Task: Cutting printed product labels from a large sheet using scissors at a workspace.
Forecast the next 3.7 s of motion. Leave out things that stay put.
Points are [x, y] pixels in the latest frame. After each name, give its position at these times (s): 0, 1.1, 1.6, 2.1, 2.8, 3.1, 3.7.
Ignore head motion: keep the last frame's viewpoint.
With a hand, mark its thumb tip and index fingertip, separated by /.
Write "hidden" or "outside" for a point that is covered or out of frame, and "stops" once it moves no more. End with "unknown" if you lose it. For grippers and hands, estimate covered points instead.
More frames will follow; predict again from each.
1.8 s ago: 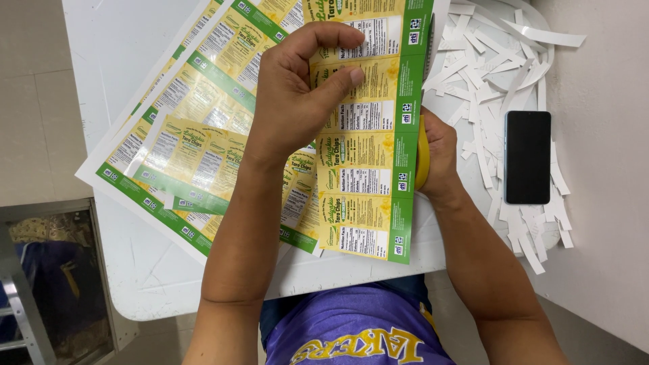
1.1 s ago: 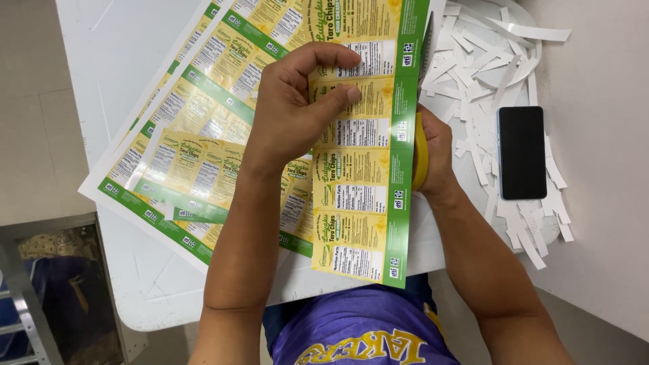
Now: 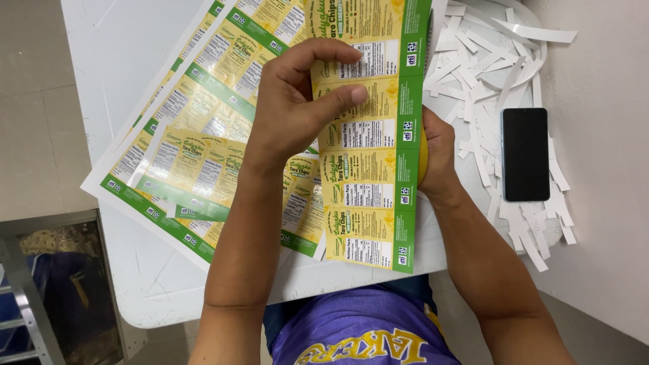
yellow-handled scissors: [424, 114] [421, 119] [431, 114] [430, 114] [465, 81] [470, 83] [438, 103]
strip of four yellow-green labels: [370, 132] [367, 135] [371, 151] [371, 152] [363, 119] [361, 120] [357, 125]
left hand: [365, 92]/[355, 65] [357, 73]/[354, 61] [370, 86]/[367, 75] [369, 86]/[366, 74] [359, 78]/[356, 65] [353, 72]/[349, 59] [318, 38]/[283, 66]
right hand: [393, 129]/[389, 108] [392, 126]/[389, 111] [410, 112]/[398, 106] [408, 116]/[399, 104] [470, 88]/[436, 80] [480, 98]/[437, 74] [387, 133]/[398, 103]

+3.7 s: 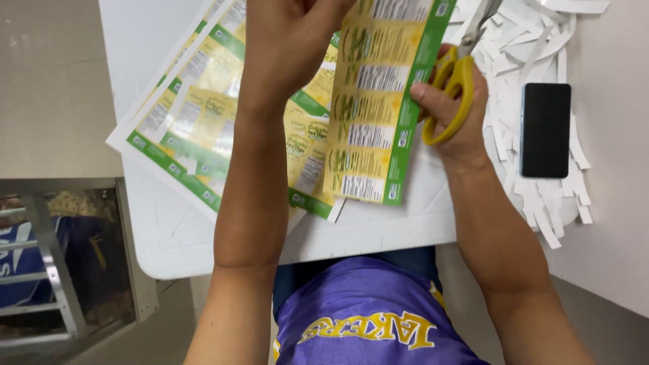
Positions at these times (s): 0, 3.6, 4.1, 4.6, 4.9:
yellow-handled scissors: [463, 56] hidden [573, 129] [588, 129] [599, 129]
strip of four yellow-green labels: [380, 76] hidden [464, 106] [475, 111] [482, 114]
strip of four yellow-green labels: [231, 137] [266, 177] [165, 136] stops
stack of large label sheets: [208, 81] [317, 168] [277, 144] [285, 150] [289, 162]
glossy label strip with white margins: hidden [296, 237] [248, 168] [261, 165] [261, 165]
left hand: outside/[313, 6] [405, 154]/[409, 137] [392, 139]/[360, 101] [446, 173]/[429, 135] [439, 200]/[432, 137]

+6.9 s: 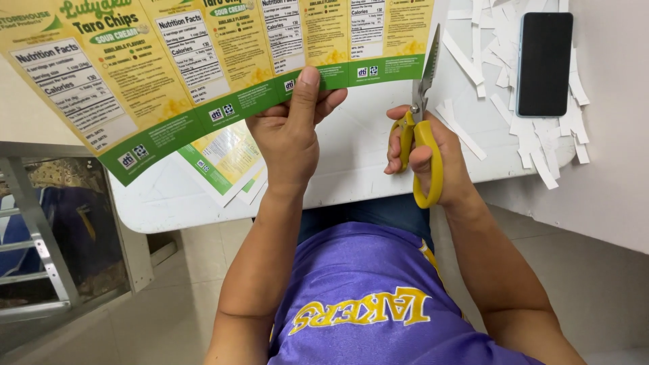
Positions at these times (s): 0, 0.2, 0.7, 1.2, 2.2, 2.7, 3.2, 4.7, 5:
yellow-handled scissors: [419, 120] [418, 119] [418, 117] [418, 116] [416, 115] [415, 113] [416, 111] [424, 99] [424, 99]
right hand: [424, 157]/[389, 115] [424, 155]/[389, 113] [421, 154]/[389, 111] [419, 153]/[388, 112] [410, 152]/[388, 115] [399, 144]/[389, 115] [411, 151]/[386, 112] [417, 123]/[392, 98] [413, 123]/[391, 99]

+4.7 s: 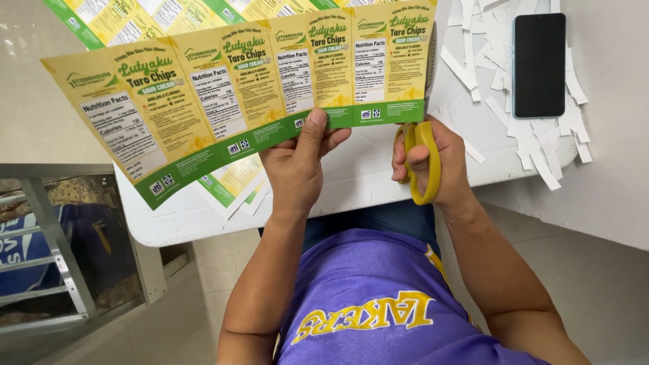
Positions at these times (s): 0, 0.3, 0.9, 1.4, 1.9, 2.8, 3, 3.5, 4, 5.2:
yellow-handled scissors: [421, 132] [421, 132] [420, 131] [426, 121] [427, 119] [454, 85] [439, 89] [396, 133] [497, 138] [444, 142]
strip of four yellow-green labels: [274, 86] [276, 85] [277, 79] [271, 80] [272, 98] [275, 99] [252, 117] [163, 132] [344, 136] [403, 168]
strip of four yellow-green labels: [101, 20] [101, 20] [101, 20] [101, 20] [101, 20] [101, 20] [101, 20] [101, 20] [101, 20] [133, 79]
left hand: [316, 115]/[316, 108] [316, 115]/[316, 108] [316, 116]/[317, 109] [317, 115]/[317, 109] [317, 112]/[319, 104] [310, 111]/[310, 99] [296, 125]/[299, 114] [225, 125]/[238, 126] [355, 152]/[348, 154] [131, 81]/[84, 58]
right hand: [414, 155]/[393, 130] [409, 154]/[392, 131] [409, 153]/[395, 135] [414, 139]/[397, 129] [406, 132]/[400, 131] [404, 112]/[425, 88] [393, 116]/[412, 91] [382, 147]/[378, 136] [490, 159]/[467, 133] [419, 156]/[423, 144]

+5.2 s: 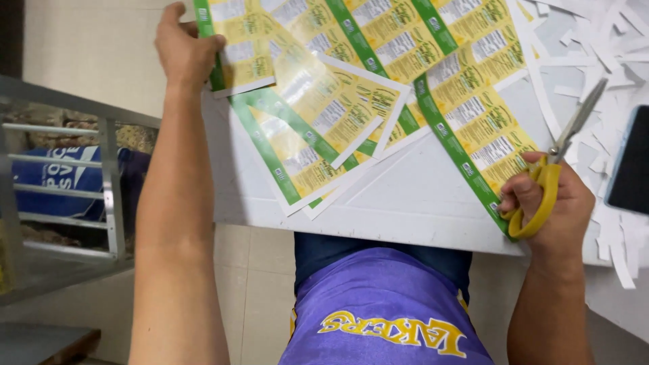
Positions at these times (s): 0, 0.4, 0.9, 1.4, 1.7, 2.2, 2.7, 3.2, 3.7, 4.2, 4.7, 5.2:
yellow-handled scissors: [552, 162] [590, 154] [614, 163] [639, 144] [593, 145] [548, 204] [555, 199] [553, 196] [548, 193] [542, 190] [543, 185] [557, 171]
strip of four yellow-green labels: [236, 30] [242, 41] [500, 182] [495, 124] [484, 85] [542, 96] [538, 101] [540, 101] [537, 101] [518, 100] [511, 99] [534, 98]
left hand: [219, 38]/[182, 7] [187, 3]/outside [354, 132]/[387, 114] [436, 199]/[449, 141] [457, 101]/[461, 109] [474, 110]/[470, 110] [468, 122]/[467, 123] [468, 122]/[468, 124] [469, 122]/[468, 124] [461, 126]/[464, 119] [462, 123]/[464, 120] [472, 121]/[470, 124]
right hand: [517, 172]/[521, 161] [551, 169]/[552, 151] [533, 187]/[577, 156] [569, 138]/[583, 130] [542, 166]/[552, 139] [551, 249]/[506, 186] [562, 241]/[511, 180] [559, 237]/[510, 179] [547, 233]/[508, 182] [527, 228]/[503, 182] [519, 224]/[504, 181] [549, 209]/[513, 160]

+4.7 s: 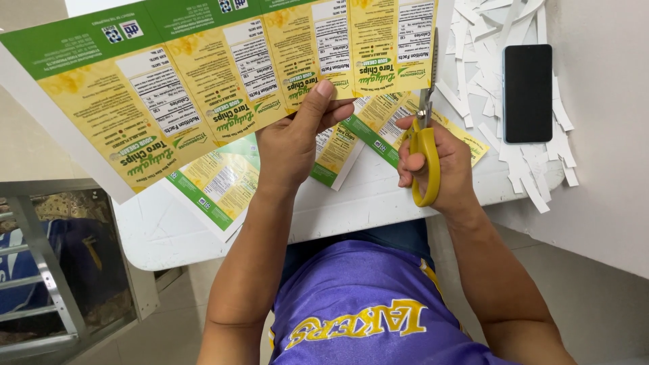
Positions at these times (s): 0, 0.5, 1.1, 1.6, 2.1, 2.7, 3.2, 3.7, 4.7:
yellow-handled scissors: [424, 122] [427, 106] [424, 106] [430, 104] [432, 97] [435, 81] [449, 53] [462, 32] [471, 53]
strip of four yellow-green labels: [261, 73] [268, 68] [268, 70] [274, 72] [273, 75] [273, 49] [291, 12] [293, 6] [345, 144]
left hand: [326, 90]/[332, 85] [330, 87]/[338, 88] [328, 89]/[335, 84] [331, 90]/[339, 90] [332, 91]/[338, 91] [332, 77]/[343, 80] [347, 47]/[355, 53] [349, 45]/[348, 37] [283, 179]/[304, 153]
right hand: [411, 166]/[398, 129] [425, 144]/[396, 107] [416, 142]/[397, 110] [418, 128]/[398, 108] [413, 118]/[403, 109] [413, 97]/[404, 94] [429, 55]/[423, 69] [486, 37]/[420, 32] [416, 89]/[437, 60]

